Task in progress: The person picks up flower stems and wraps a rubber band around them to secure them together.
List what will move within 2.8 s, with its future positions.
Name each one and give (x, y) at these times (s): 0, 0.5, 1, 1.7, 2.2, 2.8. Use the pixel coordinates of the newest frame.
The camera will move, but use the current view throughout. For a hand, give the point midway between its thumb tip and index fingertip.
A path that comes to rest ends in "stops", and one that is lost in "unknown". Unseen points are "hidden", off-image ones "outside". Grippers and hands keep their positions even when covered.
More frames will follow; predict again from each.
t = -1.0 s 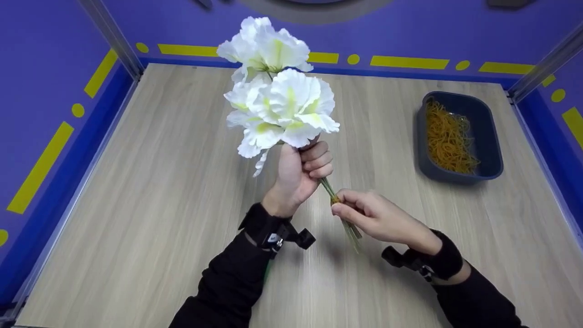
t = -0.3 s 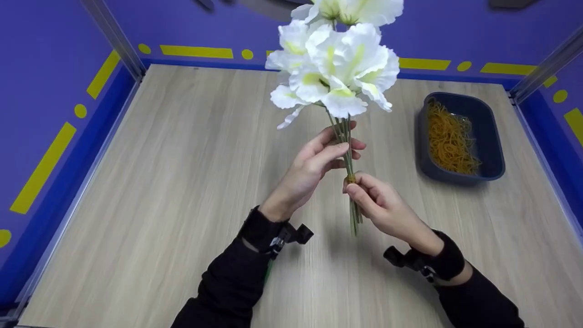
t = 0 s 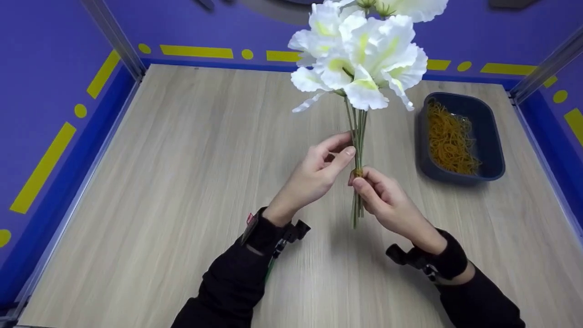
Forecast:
bunch of white artificial flowers: (362, 91) (366, 99) (361, 112) (344, 132) (342, 147) (343, 150)
left hand: (359, 148) (361, 161) (356, 171) (348, 179) (342, 191) (343, 196)
right hand: (355, 189) (358, 191) (357, 194) (353, 197) (351, 206) (351, 212)

